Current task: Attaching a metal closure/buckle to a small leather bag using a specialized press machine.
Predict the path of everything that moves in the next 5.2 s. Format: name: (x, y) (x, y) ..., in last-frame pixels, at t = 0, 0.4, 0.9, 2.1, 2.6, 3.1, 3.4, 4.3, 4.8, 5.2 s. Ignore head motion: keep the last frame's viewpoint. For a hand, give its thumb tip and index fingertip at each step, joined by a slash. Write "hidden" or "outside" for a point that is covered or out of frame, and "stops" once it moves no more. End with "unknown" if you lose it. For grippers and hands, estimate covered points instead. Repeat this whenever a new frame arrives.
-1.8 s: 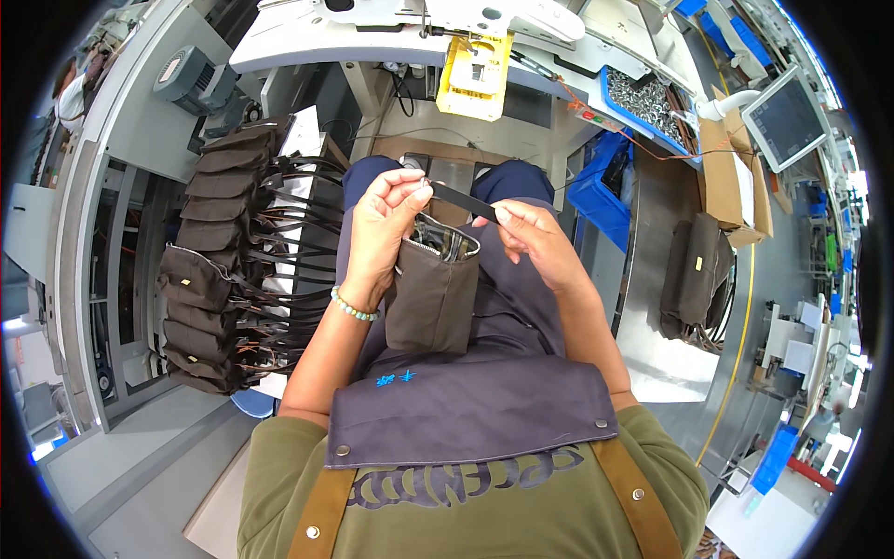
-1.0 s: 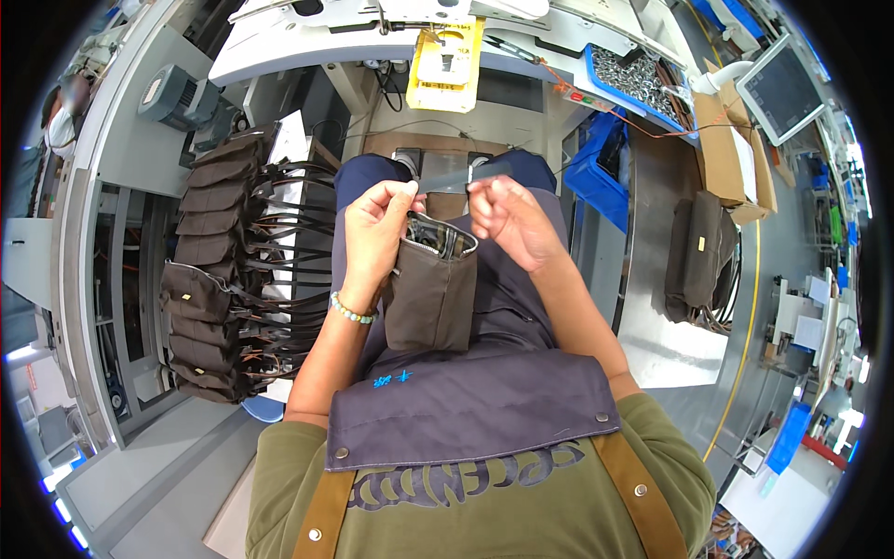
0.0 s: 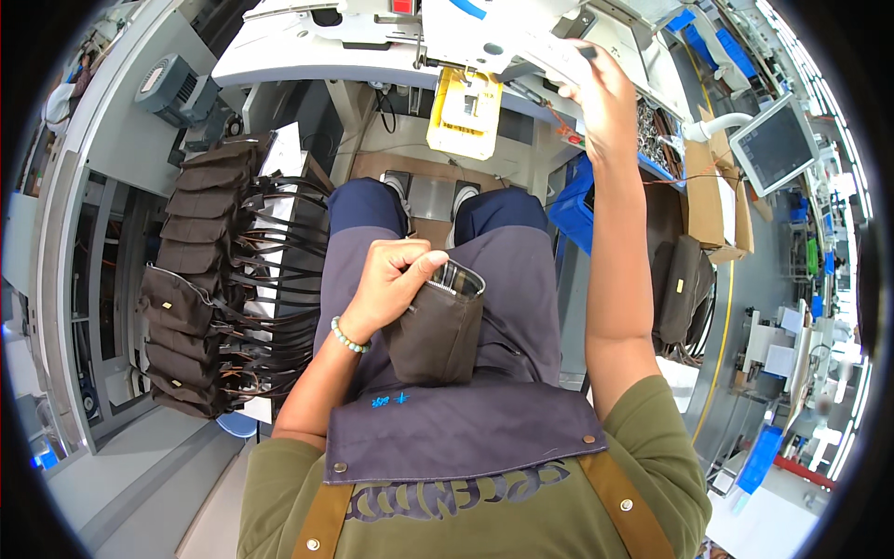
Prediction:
dark brown zippered bag: (436, 324) (442, 310) (462, 246) (462, 246) (462, 246) (462, 246) (462, 246) (457, 288) (499, 317) (473, 272)
short black strap with metal ring: (464, 168) (467, 134) (471, 96) stops
left hand: (442, 252)/(413, 274) (449, 237)/(445, 233) (466, 187)/(458, 144) (470, 174)/(456, 167) (467, 176)/(455, 166) (465, 180)/(451, 173) (451, 175)/(441, 147) (453, 204)/(452, 187) (475, 287)/(482, 298) (447, 237)/(450, 242)
right hand: (567, 56)/(556, 48) (504, 51)/(497, 53) (483, 66)/(489, 70) (508, 87)/(513, 72) (505, 133)/(491, 115) (483, 140)/(475, 120) (475, 148)/(466, 129) (493, 224)/(476, 211) (496, 223)/(496, 226) (511, 56)/(504, 46)

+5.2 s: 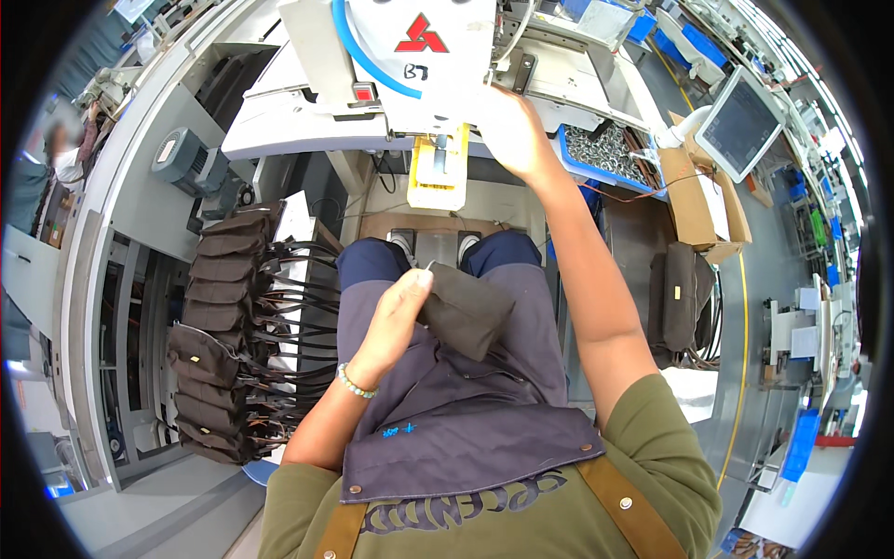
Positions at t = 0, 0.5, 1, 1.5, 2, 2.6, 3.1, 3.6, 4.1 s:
dark brown zippered bag: (465, 310) (443, 292) (452, 283) (450, 278) (449, 279) (449, 282) (444, 285) (445, 284) (441, 298)
left hand: (436, 282)/(441, 286) (447, 237)/(429, 198) (458, 229)/(433, 217) (446, 226)/(430, 207) (446, 224)/(428, 207) (446, 228)/(428, 196) (438, 231)/(420, 193) (443, 229)/(424, 199) (443, 239)/(431, 207)
right hand: (467, 113)/(462, 105) (452, 121)/(446, 116) (447, 122)/(438, 113) (443, 126)/(439, 116) (450, 127)/(438, 112) (448, 129)/(440, 120) (487, 142)/(479, 128) (470, 185)/(448, 159) (475, 231)/(450, 217)

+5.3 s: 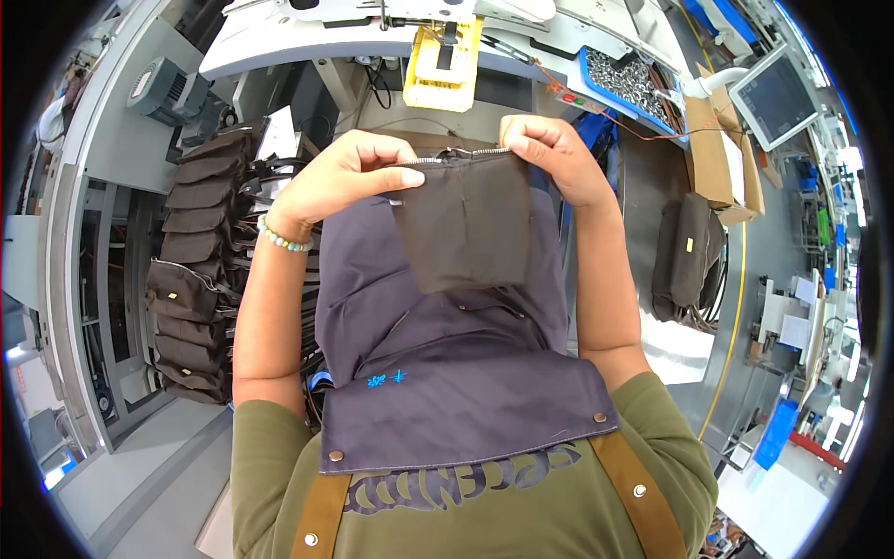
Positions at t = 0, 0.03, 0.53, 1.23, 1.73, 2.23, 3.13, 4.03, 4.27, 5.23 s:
dark brown zippered bag: (465, 221) (459, 219) (444, 221) (438, 164) (435, 118) (436, 116) (433, 122) (432, 123) (431, 123) (438, 115)
left hand: (419, 169)/(415, 186) (418, 173)/(412, 184) (431, 188)/(425, 189) (413, 115)/(401, 126) (412, 67)/(402, 76) (408, 65)/(404, 56) (401, 72)/(398, 57) (396, 69)/(395, 71) (398, 70)/(399, 66) (409, 55)/(418, 56)
right hand: (502, 148)/(508, 166) (498, 151)/(504, 168) (458, 194)/(464, 193) (481, 112)/(487, 130) (480, 70)/(468, 77) (482, 66)/(464, 59) (483, 73)/(468, 60) (488, 81)/(480, 80) (488, 79)/(476, 74) (484, 68)/(476, 62)

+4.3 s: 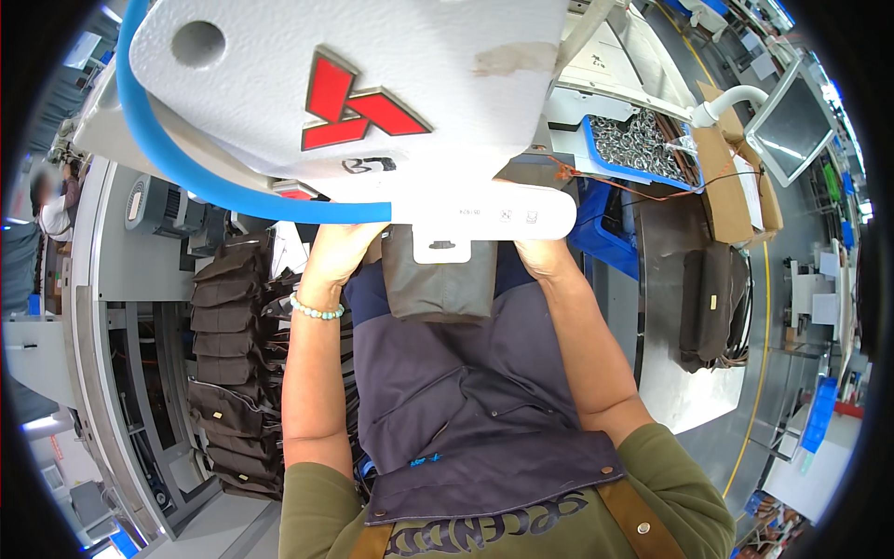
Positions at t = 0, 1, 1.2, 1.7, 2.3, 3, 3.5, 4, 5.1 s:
dark brown zippered bag: (440, 274) (445, 254) (449, 252) (451, 250) (455, 234) (475, 222) (474, 192) (492, 242) (453, 251)
left hand: (392, 212)/(392, 203) (400, 190)/(409, 182) (399, 187)/(413, 192) (407, 184)/(413, 206) (384, 221)/(420, 216) (428, 264)/(388, 252) (430, 206)/(376, 196) (410, 239)/(377, 218) (477, 267)/(461, 218)
right hand: (492, 210)/(478, 205) (485, 192)/(474, 181) (486, 193)/(476, 178) (485, 193)/(473, 182) (502, 204)/(475, 207) (703, 226)/(543, 228) (699, 248)/(541, 222) (617, 283)/(529, 290) (443, 167)/(426, 152)

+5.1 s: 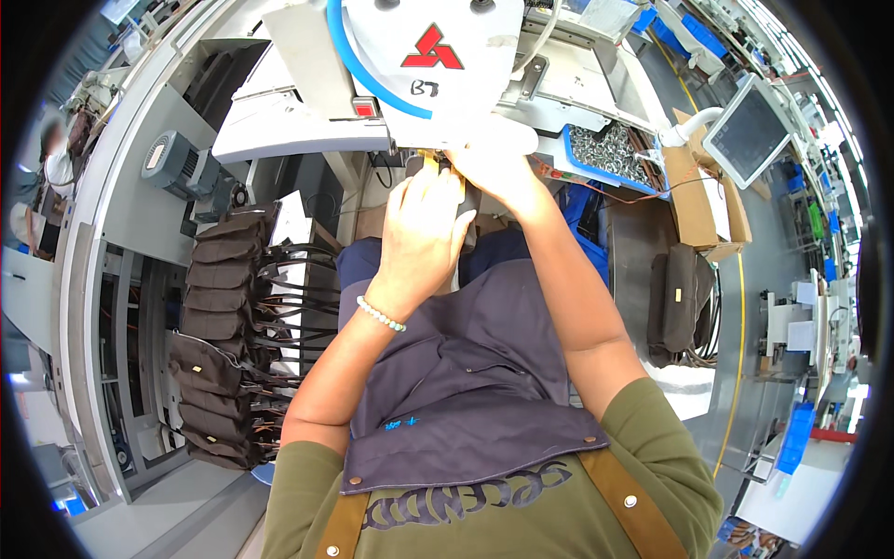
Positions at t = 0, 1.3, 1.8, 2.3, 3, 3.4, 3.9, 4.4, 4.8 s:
left hand: (467, 217)/(460, 173) (444, 217)/(442, 182) (457, 228)/(449, 185) (471, 231)/(459, 181) (396, 228)/(402, 189) (451, 222)/(452, 181) (465, 218)/(461, 177) stops
right hand: (449, 139)/(437, 128) (458, 176)/(456, 168) (467, 165)/(460, 153) (451, 147)/(452, 158) (444, 147)/(453, 164) (442, 146)/(452, 163) (453, 157)/(456, 163) (468, 156)/(455, 141) (466, 162)/(443, 142)

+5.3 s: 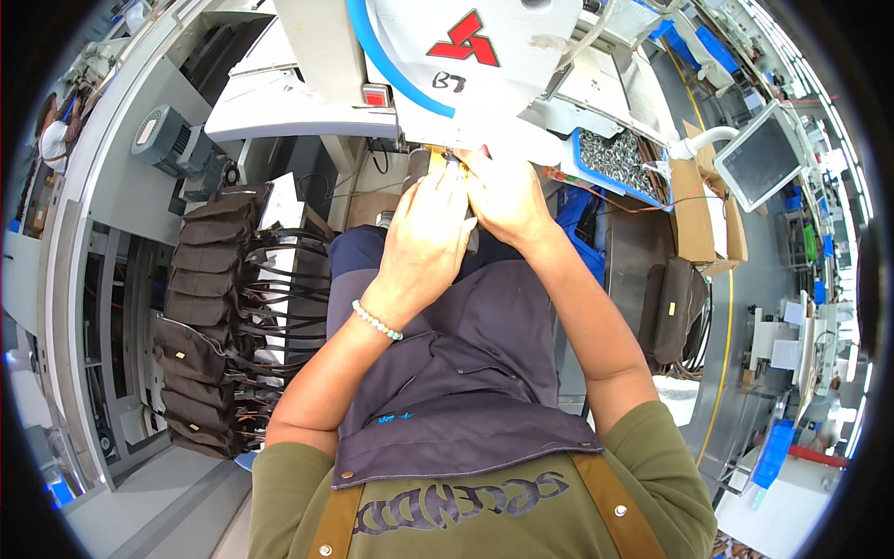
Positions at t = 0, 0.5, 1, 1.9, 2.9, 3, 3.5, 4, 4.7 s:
left hand: (468, 222)/(465, 178) (468, 223)/(464, 180) (469, 225)/(466, 180) (466, 231)/(459, 186) (390, 191)/(402, 180) (399, 188)/(413, 171) (452, 193)/(464, 170) (469, 236)/(479, 203) (488, 248)/(489, 212)
right hand: (467, 169)/(455, 143) (465, 171)/(457, 146) (466, 174)/(456, 146) (469, 165)/(459, 143) (578, 137)/(564, 103) (575, 126)/(564, 81) (597, 132)/(559, 93) (489, 168)/(454, 140) (481, 173)/(455, 156)

